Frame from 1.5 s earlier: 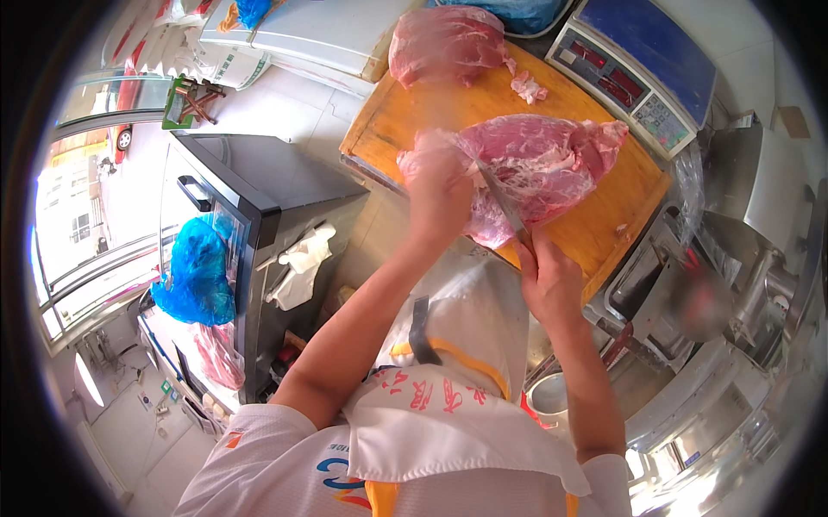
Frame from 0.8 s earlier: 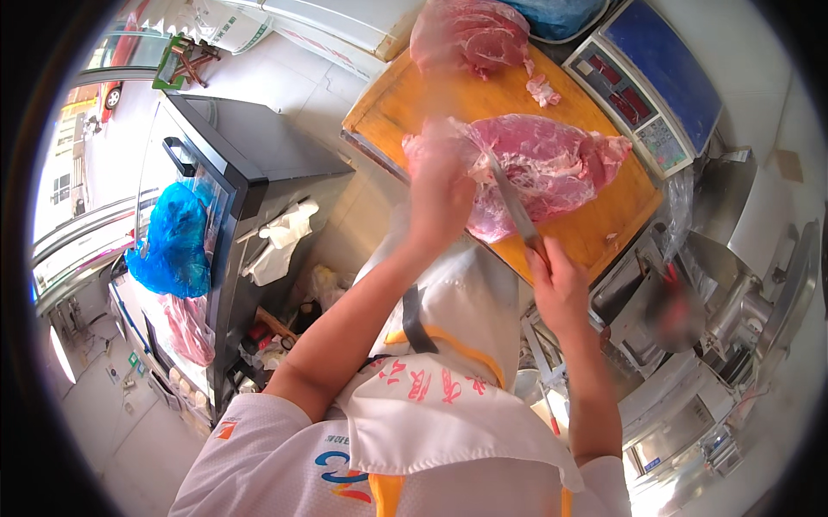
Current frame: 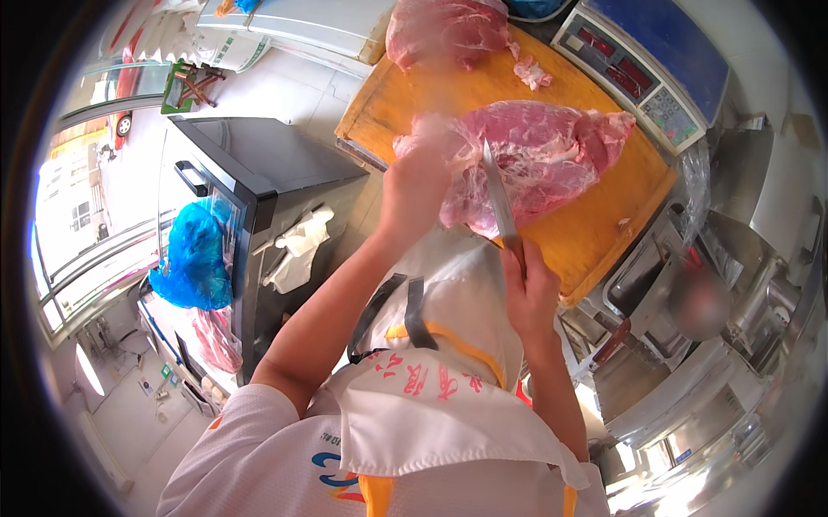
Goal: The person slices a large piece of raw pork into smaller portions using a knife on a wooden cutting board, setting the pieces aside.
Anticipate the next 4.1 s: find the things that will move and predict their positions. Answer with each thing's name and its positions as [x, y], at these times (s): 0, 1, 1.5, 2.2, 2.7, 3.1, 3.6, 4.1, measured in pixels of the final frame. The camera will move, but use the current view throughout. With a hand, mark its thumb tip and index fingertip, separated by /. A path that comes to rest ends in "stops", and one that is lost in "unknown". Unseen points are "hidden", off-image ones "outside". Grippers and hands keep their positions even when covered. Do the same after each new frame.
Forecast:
butcher knife with wooden handle: [501, 207] [479, 223] [532, 227] [580, 285] [584, 268] [568, 244] [522, 226] [514, 241]
small pork fat trimming: hidden [413, 161] [394, 164] hidden hidden hidden hidden hidden
left hand: [442, 169]/[436, 178] [418, 172]/[413, 183] [418, 168]/[414, 153] [525, 46]/[547, 42] [476, 178]/[497, 166] [485, 183]/[500, 175] stops
right hand: [506, 252]/[509, 248] [491, 266]/[495, 262] [523, 270]/[523, 268] [549, 323]/[547, 320] [555, 307]/[552, 304] [548, 289]/[544, 292] [509, 270]/[516, 262] [486, 279]/[493, 272]

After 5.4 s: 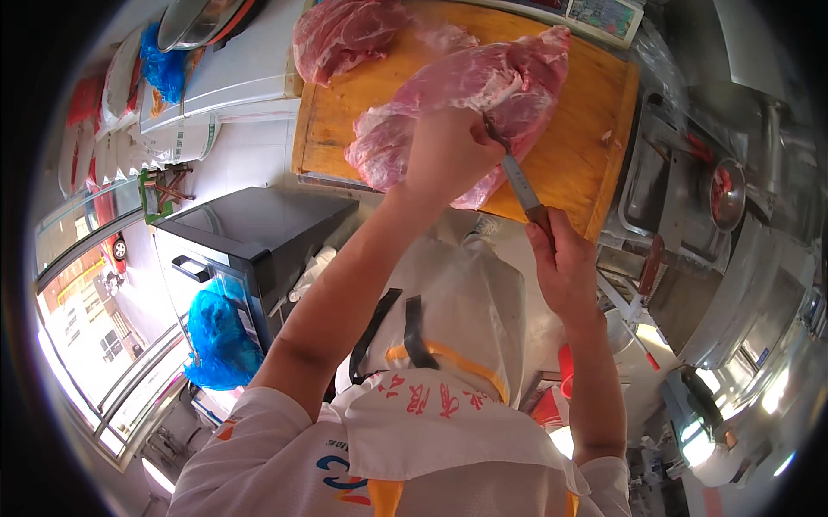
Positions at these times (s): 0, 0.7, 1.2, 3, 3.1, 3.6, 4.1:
butcher knife with wooden handle: [516, 176] [515, 189] [534, 176] [527, 198] [524, 181] [521, 188] [564, 204]
left hand: [490, 144]/[478, 143] [478, 150]/[470, 147] [483, 147]/[475, 136] [479, 149]/[471, 146] [481, 150]/[473, 148] [473, 154]/[470, 145] [489, 147]/[488, 144]
right hand: [533, 227]/[542, 224] [533, 243]/[539, 243] [550, 226]/[555, 225] [549, 249]/[555, 248] [548, 237]/[554, 237] [549, 242]/[556, 239] [577, 260]/[581, 255]

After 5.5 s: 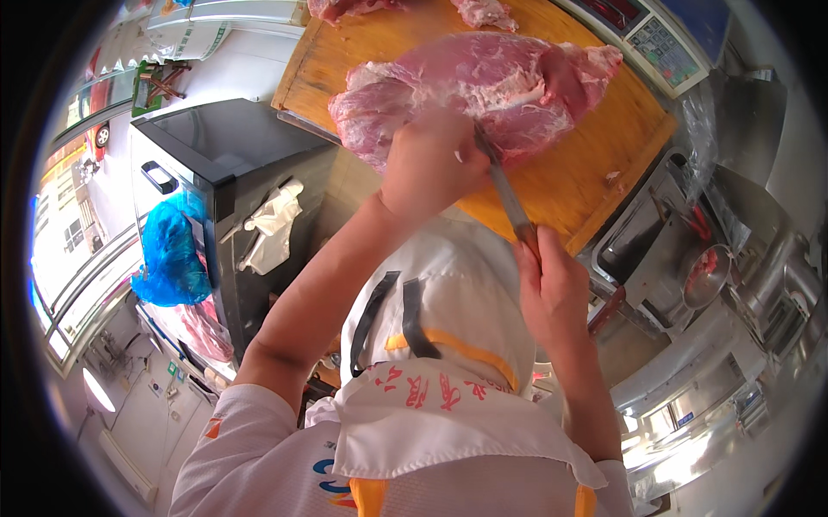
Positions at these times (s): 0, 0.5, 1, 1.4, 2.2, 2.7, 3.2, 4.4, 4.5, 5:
butcher knife with wooden handle: [506, 193] [505, 181] [511, 202] [553, 197] [512, 180] [503, 163] [497, 186] [486, 164] [495, 189] [483, 160]
left hand: [472, 149]/[473, 142] [463, 144]/[462, 141] [455, 155]/[452, 149] [469, 151]/[474, 134] [480, 154]/[465, 142] [476, 146]/[468, 140] [465, 151]/[469, 142] [443, 150]/[449, 141] [442, 152]/[448, 143] [437, 154]/[437, 147]
right hand: [519, 248]/[529, 247] [524, 249]/[533, 247] [533, 257]/[541, 253] [562, 264]/[565, 259] [525, 237]/[533, 233] [509, 223]/[514, 215] [499, 238]/[506, 230] [503, 228]/[513, 226] [508, 240]/[517, 238] [505, 229]/[514, 224]

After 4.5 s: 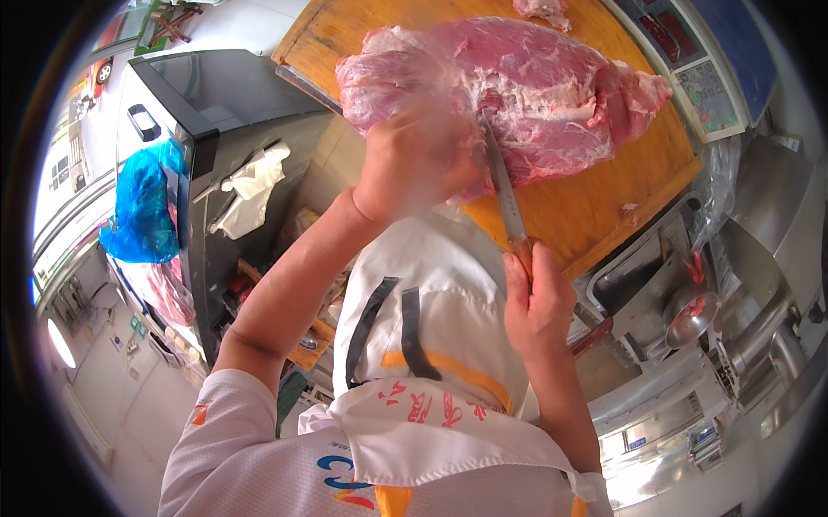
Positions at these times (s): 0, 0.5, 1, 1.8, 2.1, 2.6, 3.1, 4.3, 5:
butcher knife with wooden handle: [506, 196] [499, 162] [550, 200] [537, 168] [500, 170] [473, 163] [463, 189] [451, 166] [490, 165]
left hand: [458, 144]/[467, 135] [450, 146]/[452, 137] [465, 135]/[459, 132] [472, 118]/[466, 124] [469, 111]/[463, 118] [467, 110]/[454, 129] [442, 111]/[428, 126] [419, 105]/[402, 110] [427, 124]/[417, 131]
right hand: [511, 254]/[520, 254] [510, 243]/[520, 238] [547, 274]/[553, 267] [538, 237]/[545, 236] [497, 236]/[505, 227] [466, 234]/[475, 235] [466, 238]/[475, 238] [446, 222]/[463, 206] [487, 229]/[493, 217]

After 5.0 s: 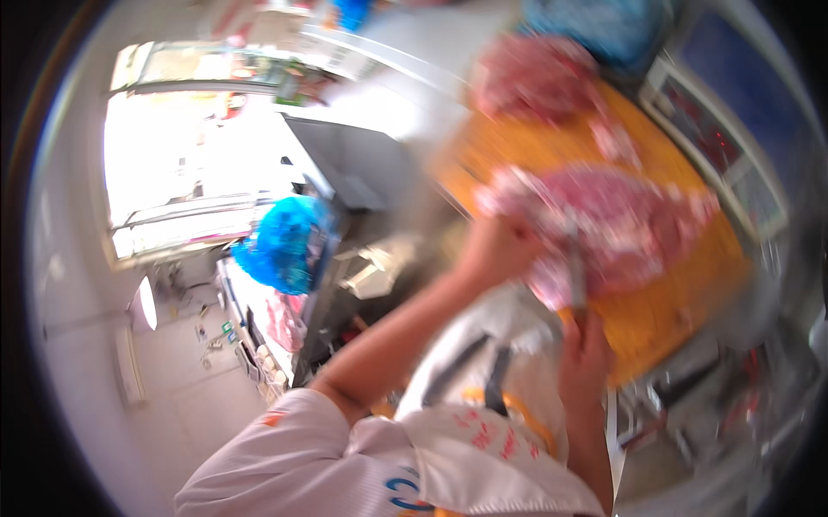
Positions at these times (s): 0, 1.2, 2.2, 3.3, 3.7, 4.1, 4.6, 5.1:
butcher knife with wooden handle: [577, 278] [593, 281] [567, 288] [558, 284] [552, 280] [547, 274] [544, 290] [589, 279]
left hand: [535, 245]/[528, 249] [555, 234]/[545, 235] [545, 234]/[539, 237] [529, 220]/[522, 224] [521, 218]/[514, 221] [511, 221]/[505, 224] [499, 227]/[495, 229] [545, 236]/[538, 218]
right hand: [569, 326]/[575, 318] [600, 333]/[607, 328] [573, 341]/[583, 338] [559, 336]/[569, 338] [553, 329]/[562, 333] [546, 320]/[556, 319] [544, 330]/[554, 325] [580, 329]/[585, 326]

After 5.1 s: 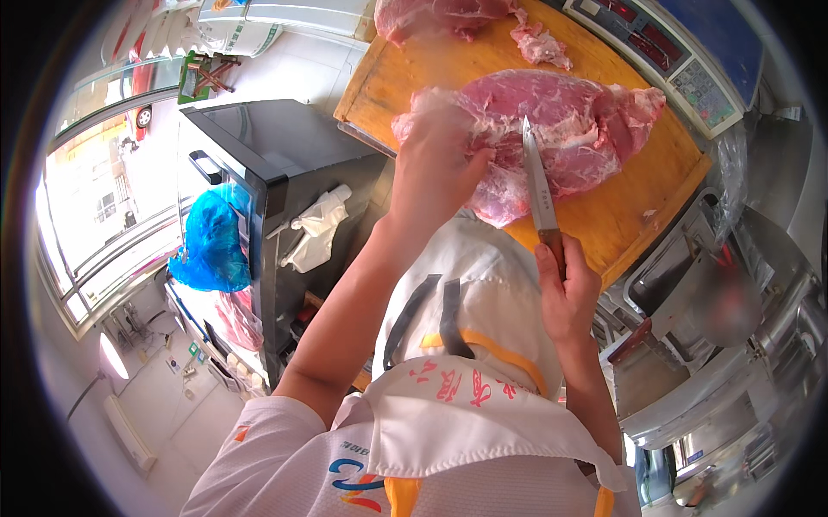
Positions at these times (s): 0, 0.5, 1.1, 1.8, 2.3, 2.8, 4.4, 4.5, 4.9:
butcher knife with wooden handle: [540, 191] [543, 182] [501, 189] [500, 197] [558, 201] [577, 219] [585, 271] [588, 269] [594, 268]
left hand: [480, 152]/[468, 135] [475, 150]/[469, 149] [469, 159]/[465, 141] [443, 177]/[435, 173] [425, 102]/[433, 84] [536, 44]/[541, 42] [525, 179]/[578, 162] [524, 172]/[576, 157] [572, 160]/[599, 152]
right hand: [542, 247]/[546, 243] [547, 238]/[551, 234] [512, 231]/[518, 222] [507, 252]/[514, 246] [553, 262]/[556, 255] [545, 274]/[548, 269] [535, 304]/[531, 304] [538, 304]/[534, 304] [543, 303]/[538, 302]

